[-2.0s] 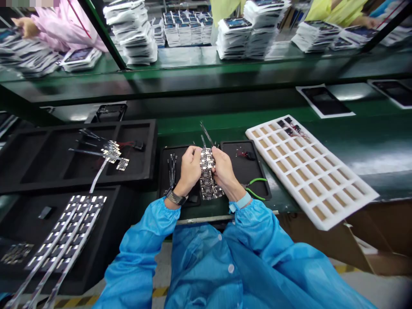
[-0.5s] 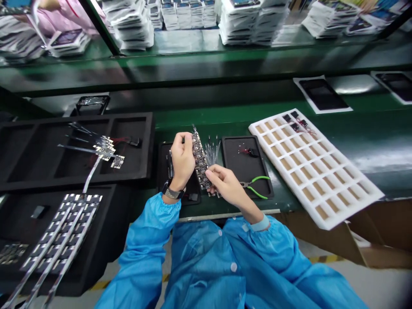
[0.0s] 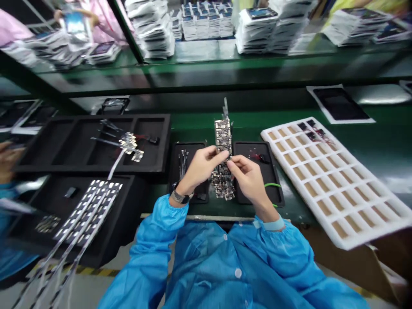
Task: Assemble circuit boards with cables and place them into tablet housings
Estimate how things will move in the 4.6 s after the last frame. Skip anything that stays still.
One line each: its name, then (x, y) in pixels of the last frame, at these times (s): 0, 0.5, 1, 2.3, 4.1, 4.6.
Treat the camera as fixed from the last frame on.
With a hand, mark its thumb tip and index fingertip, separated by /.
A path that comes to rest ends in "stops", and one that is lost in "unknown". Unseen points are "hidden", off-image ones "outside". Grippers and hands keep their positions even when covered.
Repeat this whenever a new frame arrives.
long circuit board panel with ribbon cables: (223, 140) (210, 101) (32, 129) (67, 156) stops
left hand: (229, 149)/(224, 157) (205, 135)/(204, 140) (58, 143)/(43, 137) (210, 142)/(208, 137) (136, 156)/(130, 160) (136, 168)/(139, 172)
right hand: (226, 162)/(226, 166) (219, 161)/(214, 165) (221, 169)/(219, 173) (280, 156)/(279, 153) unknown

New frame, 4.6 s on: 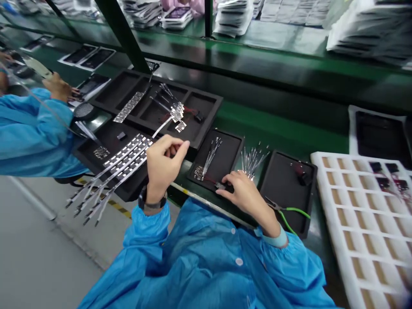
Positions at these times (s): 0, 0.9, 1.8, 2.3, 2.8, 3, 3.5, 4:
left hand: (182, 139)/(181, 144) (178, 127)/(176, 127) (179, 127)/(176, 128) (174, 118)/(174, 120) (175, 123)/(175, 125) (175, 124)/(175, 125) (175, 125)/(176, 127) (174, 127)/(173, 127)
right hand: (219, 189)/(224, 185) (246, 172)/(246, 174) (190, 118)/(202, 106) (200, 115)/(205, 115) (199, 115)/(204, 114) (198, 116)/(203, 112) (203, 111)/(201, 115) (204, 108)/(203, 109)

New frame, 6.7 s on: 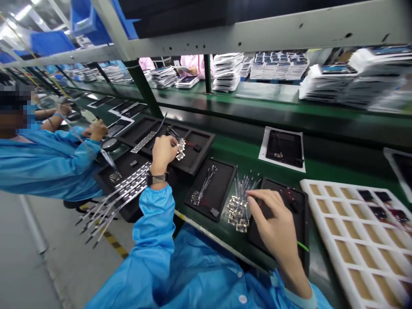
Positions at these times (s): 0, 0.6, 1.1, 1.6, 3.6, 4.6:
small circuit board with ribbon cable: (180, 146) (181, 144) (181, 143) (181, 143) (362, 182) (352, 178)
left hand: (178, 146)/(178, 144) (181, 150)/(180, 148) (178, 147)/(179, 148) (179, 136)/(180, 137) (387, 187)/(378, 182) (372, 183)/(363, 176)
right hand: (251, 200)/(247, 198) (200, 147)/(201, 146) (195, 146)/(195, 146) (193, 139)/(192, 140) (317, 299)/(310, 286) (324, 297)/(317, 287)

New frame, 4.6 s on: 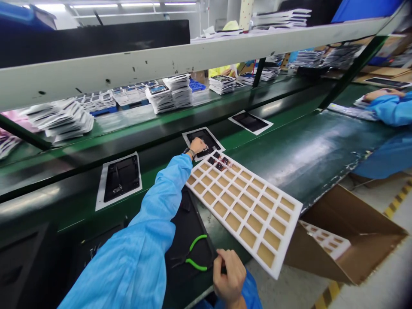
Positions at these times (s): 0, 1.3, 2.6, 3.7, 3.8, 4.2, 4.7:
small circuit board with ribbon cable: (205, 148) (190, 153) stops
small circuit board with ribbon cable: hidden hidden (30, 243) (27, 247) (25, 248) (15, 248) (5, 232)
left hand: (209, 146)/(206, 144) outside outside outside outside outside outside

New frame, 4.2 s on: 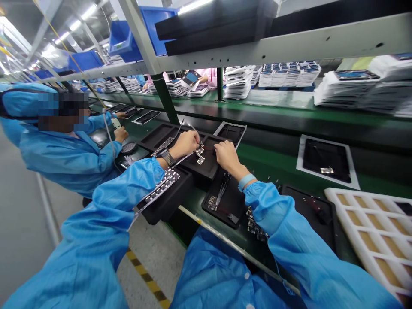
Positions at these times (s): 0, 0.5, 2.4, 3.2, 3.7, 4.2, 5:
small circuit board with ribbon cable: (199, 145) (205, 136) (397, 190) stops
left hand: (196, 146)/(198, 145) (206, 136)/(206, 136) outside (241, 203)/(245, 197) (229, 220)/(232, 219) (230, 222)/(233, 216) (254, 213)/(256, 210)

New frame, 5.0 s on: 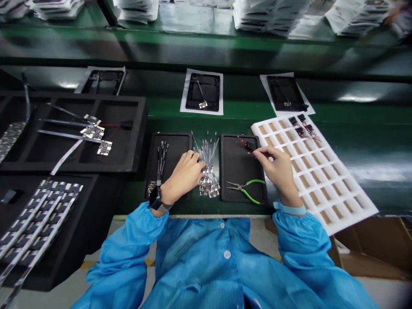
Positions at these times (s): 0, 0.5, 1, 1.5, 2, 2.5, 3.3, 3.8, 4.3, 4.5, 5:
small circuit board with ribbon cable: (205, 172) (207, 167) (212, 155) (216, 161) (215, 164) (214, 165) (214, 165) (215, 167) (215, 167) (212, 168) (195, 169)
left hand: (203, 173)/(204, 169) (204, 166)/(203, 166) (211, 155)/(209, 154) (215, 161)/(214, 162) (214, 164)/(213, 166) (214, 165)/(213, 167) (212, 166)/(212, 168) (214, 169)/(213, 170) (214, 170)/(213, 171) (212, 169)/(210, 169) (190, 166)/(190, 168)
right hand: (254, 152)/(253, 156) (231, 153)/(228, 156) (221, 156)/(221, 160) (216, 165)/(217, 170) (215, 167)/(217, 173) (215, 168)/(217, 173) (215, 168)/(217, 174) (215, 169)/(217, 173) (214, 170)/(217, 175) (214, 171)/(215, 172) (215, 177)/(210, 171)

